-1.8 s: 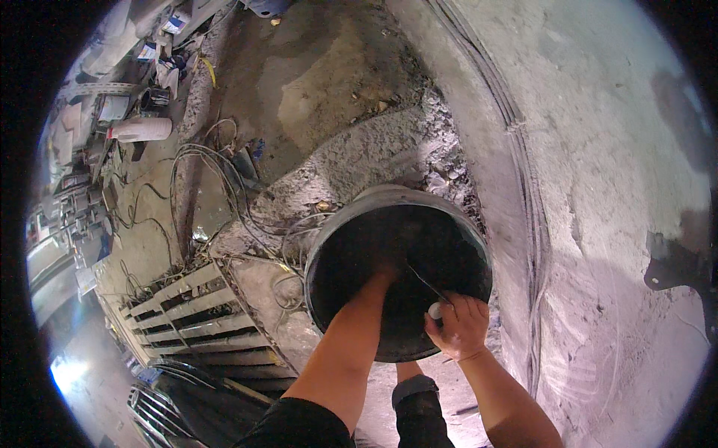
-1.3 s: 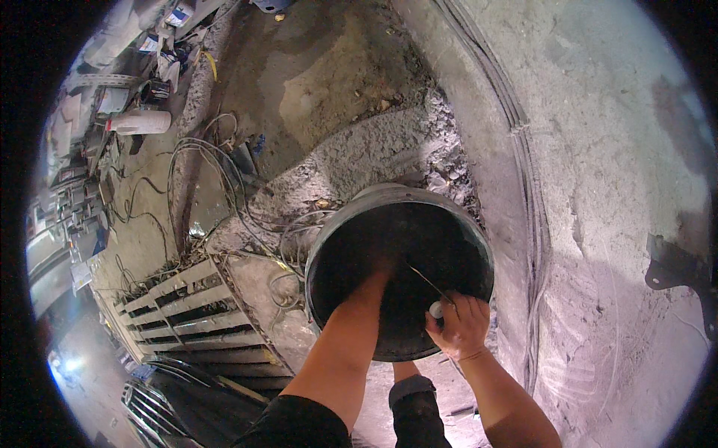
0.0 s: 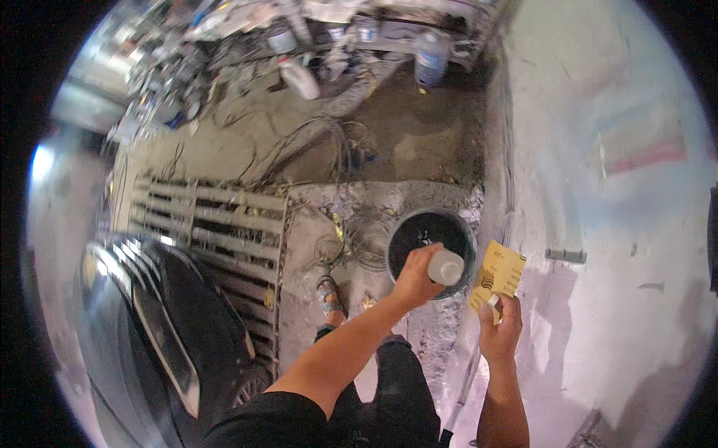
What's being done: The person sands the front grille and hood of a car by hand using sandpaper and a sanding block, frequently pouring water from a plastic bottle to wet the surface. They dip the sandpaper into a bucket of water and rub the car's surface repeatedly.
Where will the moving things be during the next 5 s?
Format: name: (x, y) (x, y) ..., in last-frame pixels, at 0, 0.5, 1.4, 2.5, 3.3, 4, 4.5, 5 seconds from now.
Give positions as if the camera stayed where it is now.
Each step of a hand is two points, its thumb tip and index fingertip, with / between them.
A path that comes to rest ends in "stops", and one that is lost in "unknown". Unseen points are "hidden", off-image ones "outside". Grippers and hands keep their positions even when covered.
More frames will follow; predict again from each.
clear plastic water bottle: (443, 267) (338, 364) (189, 445) outside outside outside outside outside
sandpaper sheet, dark with yellow backing: (497, 279) (276, 374) (171, 435) outside outside outside outside outside
white bottle cap: (494, 299) hidden hidden hidden outside outside outside outside
left hand: (441, 284)/(439, 246) (335, 381)/(320, 347) (202, 438)/(178, 431) outside outside outside outside outside
right hand: (481, 306)/(494, 294) (319, 417)/(306, 400) (170, 439)/(166, 426) outside outside outside outside outside

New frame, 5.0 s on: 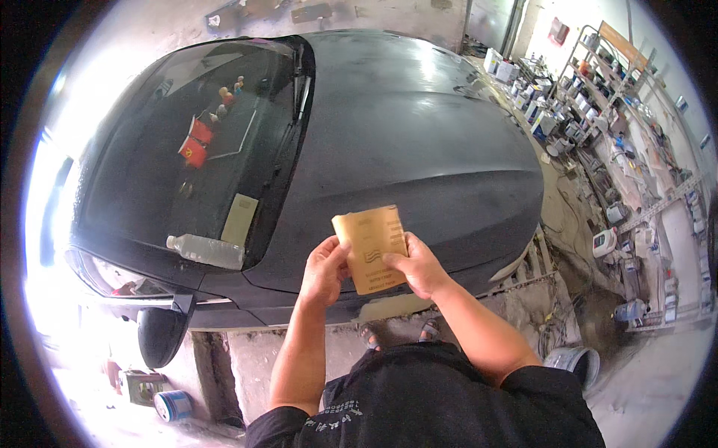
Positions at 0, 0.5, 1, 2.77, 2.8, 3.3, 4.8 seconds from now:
sandpaper sheet, dark with yellow backing: (371, 249) (374, 245) (378, 258) (393, 302) (393, 301) (381, 303) (404, 294)
left hand: (345, 241)/(354, 238) (367, 243)/(375, 242) (359, 246)/(371, 249) (377, 272)/(371, 274) (378, 273)/(372, 274) (353, 281)/(351, 280) (367, 282)/(369, 293)
right hand: (384, 256)/(384, 240) (382, 281)/(385, 248) (390, 265)/(390, 261) (387, 282)/(392, 281) (387, 281)/(391, 280) (417, 297)/(420, 294) (419, 286)/(412, 277)

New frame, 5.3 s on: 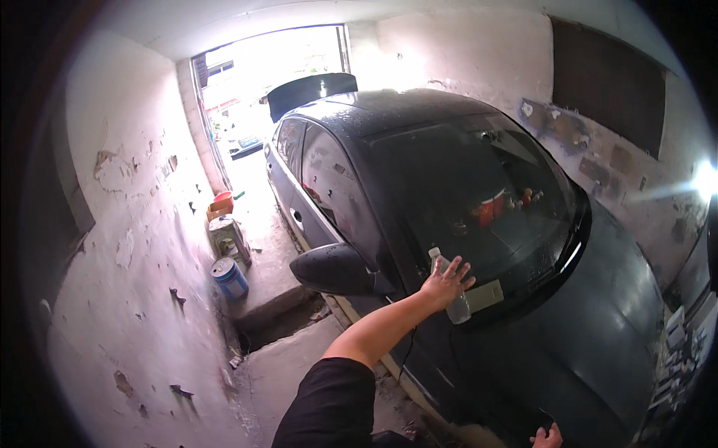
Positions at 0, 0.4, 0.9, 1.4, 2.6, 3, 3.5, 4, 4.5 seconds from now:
clear plastic water bottle: (450, 288) (450, 288) (450, 287) (450, 287) (450, 287) (450, 287) (448, 284) (534, 284) (519, 319)
sandpaper sheet, dark with yellow backing: (543, 423) (531, 416) (511, 403) (496, 424) (443, 375) (483, 398) (498, 428) (526, 400) (527, 382)
white bottle cap: (434, 253) (434, 253) (435, 252) (435, 252) (435, 252) (435, 252) (431, 245) (537, 328) (539, 348)
left hand: (449, 294)/(472, 278) (452, 299)/(467, 285) (505, 380)/(499, 398) (491, 424)/(495, 417) (425, 367)/(435, 365) (443, 339)/(462, 330) (434, 280)/(455, 280) (538, 304)/(540, 280) (523, 318)/(521, 311)
right hand: (540, 427)/(546, 423) (534, 429)/(548, 424) (519, 402)/(521, 398) (506, 421)/(522, 410) (459, 378)/(456, 370) (481, 404)/(482, 394) (496, 430)/(497, 422) (517, 404)/(542, 389) (514, 381)/(542, 375)

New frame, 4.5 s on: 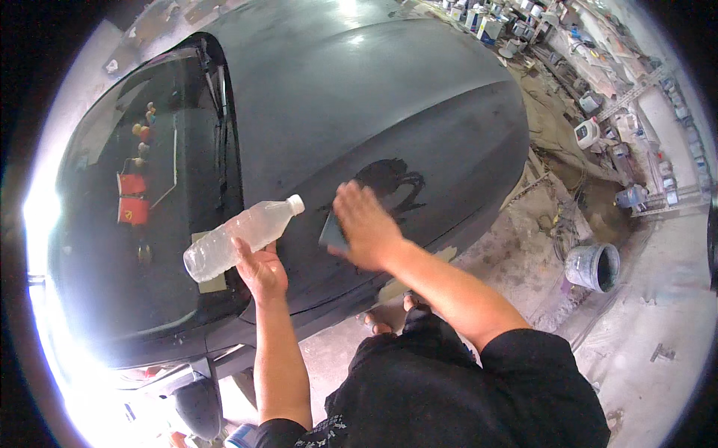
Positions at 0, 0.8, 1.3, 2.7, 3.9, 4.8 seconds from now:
clear plastic water bottle: (239, 239) (233, 273) (215, 306) (206, 367) (215, 303) (214, 311)
sandpaper sheet, dark with yellow backing: (342, 224) (321, 226) (303, 270) (311, 282) (299, 288) (278, 273)
white bottle cap: (295, 204) (279, 227) (250, 250) (229, 315) (267, 257) (246, 250)
left hand: (234, 240)/(235, 220) (228, 278)/(223, 259) (216, 310)/(205, 292) (211, 367)/(197, 349) (226, 305)/(205, 288) (225, 306)/(205, 296)
right hand: (334, 243)/(340, 197) (317, 244)/(314, 199) (302, 294)/(287, 250) (318, 299)/(295, 263) (295, 312)/(293, 263) (278, 300)/(265, 249)

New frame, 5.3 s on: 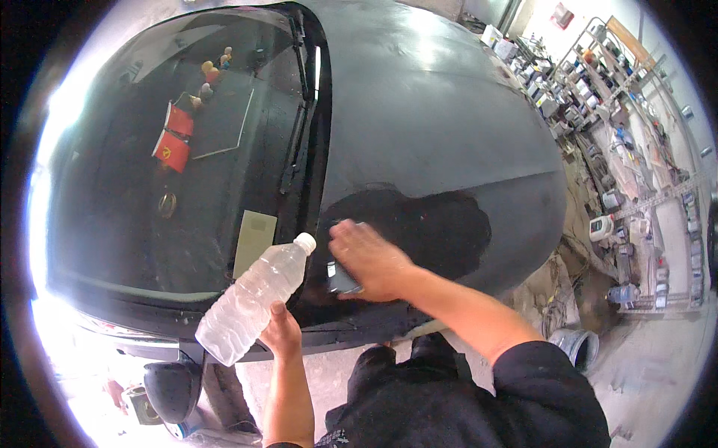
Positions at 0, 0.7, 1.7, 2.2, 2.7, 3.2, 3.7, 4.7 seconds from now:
clear plastic water bottle: (254, 301) (268, 295) (271, 237) (293, 219) (303, 207) (302, 162) (291, 159) (285, 160)
sandpaper sheet, dark with yellow backing: (346, 268) (337, 235) (437, 159) (419, 190) (391, 193) (391, 189) (383, 192) (397, 187)
white bottle cap: (305, 243) (314, 227) (341, 189) (366, 191) (372, 180) (368, 146) (352, 133) (341, 120)
left hand: (274, 306)/(241, 284) (289, 296)/(250, 281) (289, 242)/(256, 219) (307, 226)/(276, 201) (321, 210)/(289, 191) (312, 164)/(289, 149) (300, 151)/(281, 147) (302, 149)/(278, 146)
right hand: (346, 279)/(341, 230) (336, 258)/(327, 209) (424, 176)/(442, 143) (412, 205)/(431, 171) (383, 205)/(403, 169) (380, 209)/(398, 165) (376, 215)/(385, 166) (396, 204)/(394, 159)

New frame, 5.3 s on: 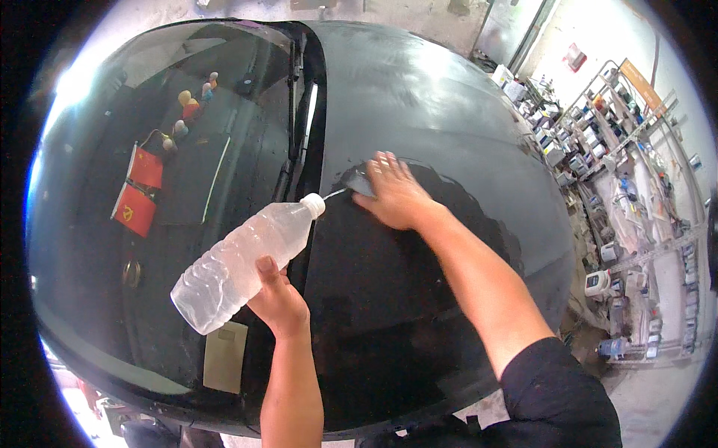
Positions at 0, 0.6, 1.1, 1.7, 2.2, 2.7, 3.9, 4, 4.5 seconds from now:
clear plastic water bottle: (245, 265) (241, 272) (235, 275) (236, 272) (239, 269) (245, 271) (251, 278) (248, 277) (246, 263)
sandpaper sheet, dark with yellow backing: (366, 180) (320, 259) (349, 234) (393, 196) (373, 244) (332, 153) (325, 144) (322, 165) (377, 201)
left hand: (259, 256)/(236, 240) (259, 266)/(231, 249) (250, 267)/(226, 249) (250, 266)/(223, 249) (255, 267)/(228, 247) (263, 269)/(229, 252) (277, 274)/(232, 260) (274, 272)/(231, 257) (267, 258)/(233, 239)
right hand: (361, 198)/(373, 159) (321, 273)/(311, 226) (303, 211)/(305, 177) (412, 189)/(384, 179) (367, 284)/(357, 230) (320, 177)/(330, 139) (316, 164)/(325, 130) (317, 182)/(324, 144) (356, 234)/(368, 189)

